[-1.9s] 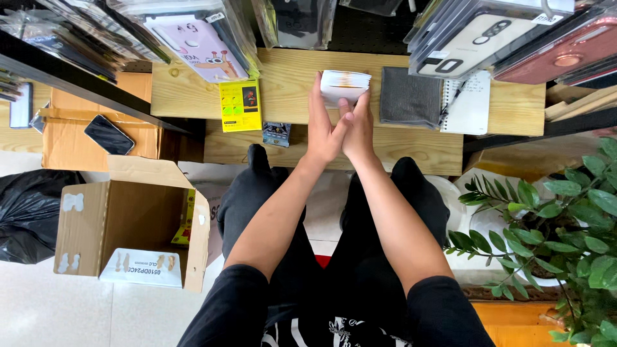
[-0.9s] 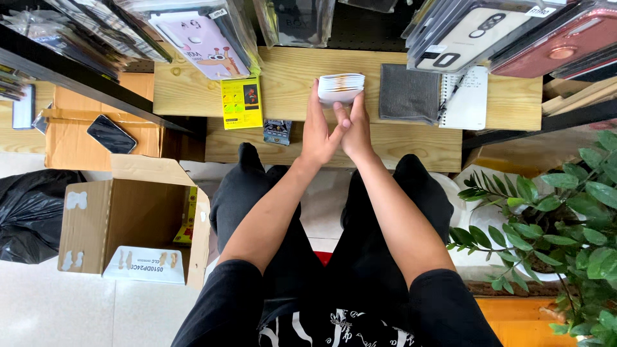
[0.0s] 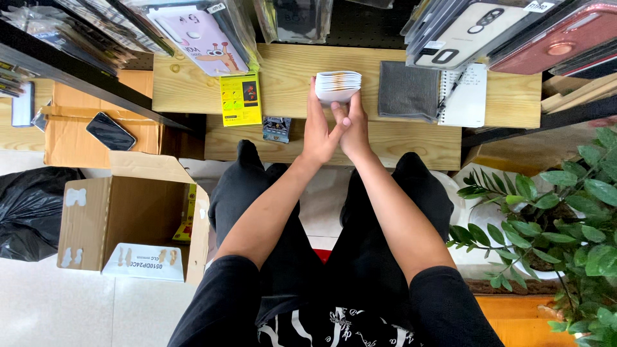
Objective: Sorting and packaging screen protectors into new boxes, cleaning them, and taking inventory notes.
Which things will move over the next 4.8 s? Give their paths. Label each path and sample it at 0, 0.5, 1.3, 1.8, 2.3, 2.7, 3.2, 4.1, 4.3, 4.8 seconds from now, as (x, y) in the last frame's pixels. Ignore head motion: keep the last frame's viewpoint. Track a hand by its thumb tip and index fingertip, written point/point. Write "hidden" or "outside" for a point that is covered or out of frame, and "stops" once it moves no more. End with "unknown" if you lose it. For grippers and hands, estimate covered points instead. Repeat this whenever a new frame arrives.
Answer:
stack of white screen protector sleeves: (337, 86) (335, 87) (335, 87) (334, 88) (336, 88) (334, 88) (335, 87) (334, 92) (335, 91) (353, 90)
left hand: (351, 121)/(312, 79) (350, 121)/(311, 79) (342, 114)/(309, 77) (338, 112)/(306, 76) (339, 112)/(308, 74) (340, 113)/(306, 75) (342, 115)/(308, 73) (327, 96)/(317, 78) (327, 94)/(317, 77) (264, 99)/(232, 78)
right hand: (334, 103)/(347, 82) (328, 106)/(343, 84) (322, 107)/(347, 80) (320, 107)/(353, 76) (318, 107)/(355, 72) (318, 108)/(353, 74) (320, 106)/(356, 73) (329, 102)/(340, 90) (330, 101)/(340, 87) (353, 99)/(364, 84)

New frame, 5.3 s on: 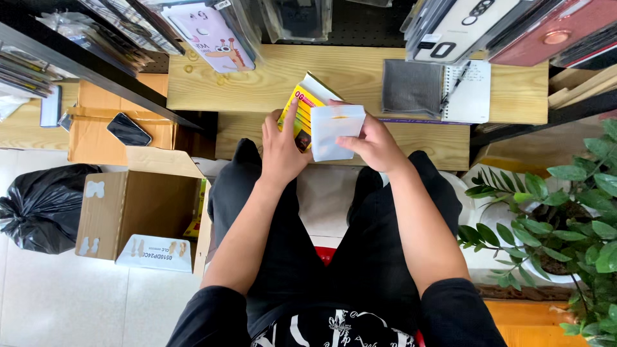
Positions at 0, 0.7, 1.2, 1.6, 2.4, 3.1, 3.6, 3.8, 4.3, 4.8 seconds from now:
stack of white screen protector sleeves: (336, 131) (345, 133) (320, 144) (352, 117) (374, 96) hidden hidden hidden hidden hidden
yellow tempered glass box: (304, 116) (311, 105) (298, 132) (307, 136) (327, 157) (320, 143) (323, 136) (326, 138) (323, 146) (325, 146)
left hand: (307, 149)/(294, 99) (317, 147)/(291, 89) (277, 97)/(294, 99) (280, 102)/(280, 111) (318, 125)/(334, 119) (300, 120)/(313, 103) (295, 111)/(309, 96) (305, 116)/(307, 99) (317, 117)/(317, 112) (316, 122)/(318, 113)
right hand: (333, 142)/(333, 110) (343, 140)/(347, 114) (327, 151)/(327, 133) (355, 122)/(359, 107) (383, 101)/(389, 88) (333, 135)/(346, 104) (330, 136)/(340, 106) (334, 128)/(349, 106) (332, 128)/(349, 107) (332, 128)/(339, 107)

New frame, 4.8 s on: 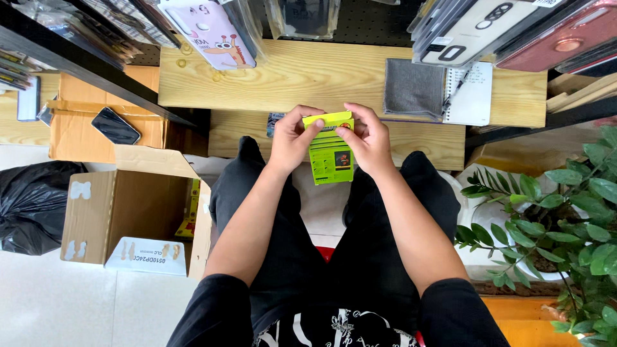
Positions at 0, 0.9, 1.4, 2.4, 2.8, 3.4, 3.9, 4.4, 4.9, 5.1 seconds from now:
yellow tempered glass box: (331, 148) (331, 147) (332, 152) (336, 139) (318, 144) (324, 160) (295, 175) (309, 180) (309, 190) (310, 191)
gray cleaning cloth: (415, 89) (415, 89) (415, 89) (415, 89) (415, 89) (415, 89) (427, 105) (384, 212) outside outside
left hand: (320, 121)/(322, 112) (326, 125)/(330, 116) (330, 128)/(328, 110) (342, 134)/(319, 94) (300, 117)/(325, 91) (319, 138)/(338, 114) (263, 150)/(308, 134) (273, 161)/(312, 151) (285, 175)/(322, 163) (282, 196)/(306, 152)
right hand: (336, 128)/(344, 106) (337, 129)/(342, 110) (340, 127)/(345, 115) (340, 124)/(347, 108) (338, 132)/(340, 113) (346, 128)/(344, 116) (395, 117)/(395, 116) (419, 169)/(423, 161) (313, 269)/(310, 262) (279, 313)/(287, 254)

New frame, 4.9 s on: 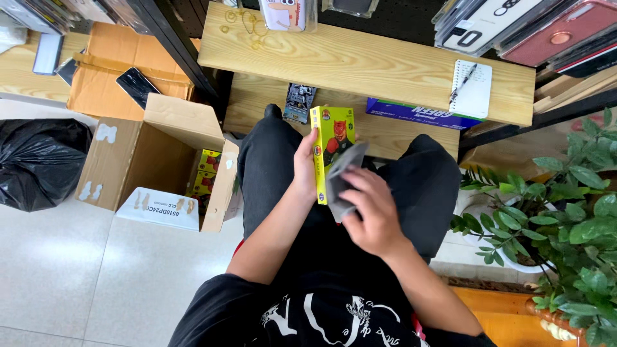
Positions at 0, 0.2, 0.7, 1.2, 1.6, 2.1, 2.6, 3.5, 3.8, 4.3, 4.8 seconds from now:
yellow tempered glass box: (333, 145) (338, 139) (342, 196) (334, 174) (326, 150) (349, 192) (345, 198) (337, 182) (310, 162) (322, 170) (296, 147)
gray cleaning cloth: (345, 178) (334, 187) (359, 137) (413, 154) (328, 203) (396, 147) (376, 164) (385, 146) (354, 186) (368, 185) (347, 203)
left hand: (316, 126)/(345, 124) (315, 138)/(337, 108) (346, 169)/(356, 137) (303, 138)/(342, 132) (296, 132)/(324, 114) (341, 178)/(356, 134) (347, 219)/(353, 162) (304, 156)/(331, 151) (271, 143)/(297, 137) (289, 142)/(313, 140) (261, 129)/(289, 121)
right hand: (340, 201)/(338, 193) (305, 239)/(320, 182) (361, 154)/(370, 118) (446, 146)/(427, 133) (327, 243)/(315, 195) (418, 143)/(401, 110) (383, 193)/(369, 154) (390, 157)/(391, 154) (346, 205)/(349, 169) (359, 197)/(357, 161) (342, 206)/(338, 188)

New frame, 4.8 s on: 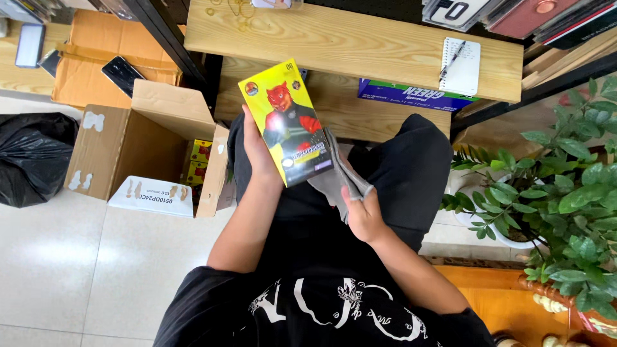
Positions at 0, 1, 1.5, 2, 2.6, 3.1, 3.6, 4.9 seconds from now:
yellow tempered glass box: (287, 122) (302, 130) (334, 183) (297, 129) (320, 131) (341, 161) (334, 133) (280, 121)
gray cleaning cloth: (340, 178) (318, 190) (337, 132) (314, 202) (366, 197) (409, 170) (336, 182) (362, 196)
left hand: (252, 104)/(279, 96) (272, 102)/(301, 95) (323, 134)/(324, 108) (273, 102)/(266, 96) (303, 119)/(310, 102) (321, 130)/(356, 133) (301, 116)/(338, 129) (240, 110)/(272, 88)
right hand: (336, 182)/(332, 165) (317, 221)/(308, 191) (330, 166)/(328, 122) (313, 232)/(308, 200) (385, 187)/(367, 183) (413, 190)/(399, 142) (305, 221)/(295, 189) (394, 201)/(378, 195)

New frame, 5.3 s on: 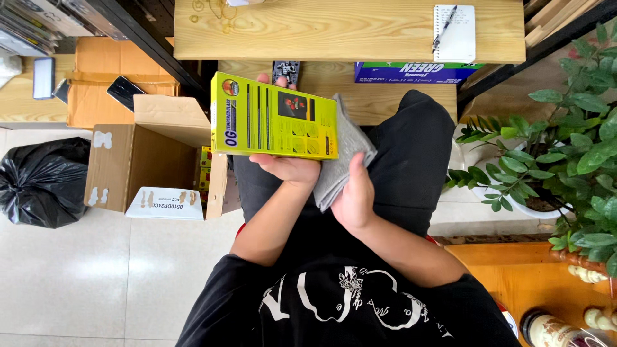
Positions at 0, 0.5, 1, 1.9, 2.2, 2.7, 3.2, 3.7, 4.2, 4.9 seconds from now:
yellow tempered glass box: (275, 118) (290, 140) (276, 128) (254, 114) (254, 91) (285, 107) (313, 105) (360, 89) (372, 86) (367, 89)
gray cleaning cloth: (345, 154) (360, 144) (348, 167) (345, 171) (364, 143) (401, 30) (391, 28) stops
left hand: (247, 155)/(238, 99) (270, 186)/(258, 109) (257, 176)/(247, 101) (244, 164)/(225, 92) (221, 101)/(241, 65) (265, 95)/(272, 82) (328, 99)/(284, 82) (319, 160)/(314, 147) (233, 169)/(224, 157) (169, 222)/(161, 225)
right hand: (356, 154)/(339, 131) (381, 143)/(350, 118) (375, 153)/(342, 128) (390, 155)/(354, 146) (405, 123)/(378, 120) (423, 34)/(407, 40) (321, 135)/(322, 111) (375, 107)/(369, 96) (386, 103)/(375, 95) (378, 110)/(371, 96)

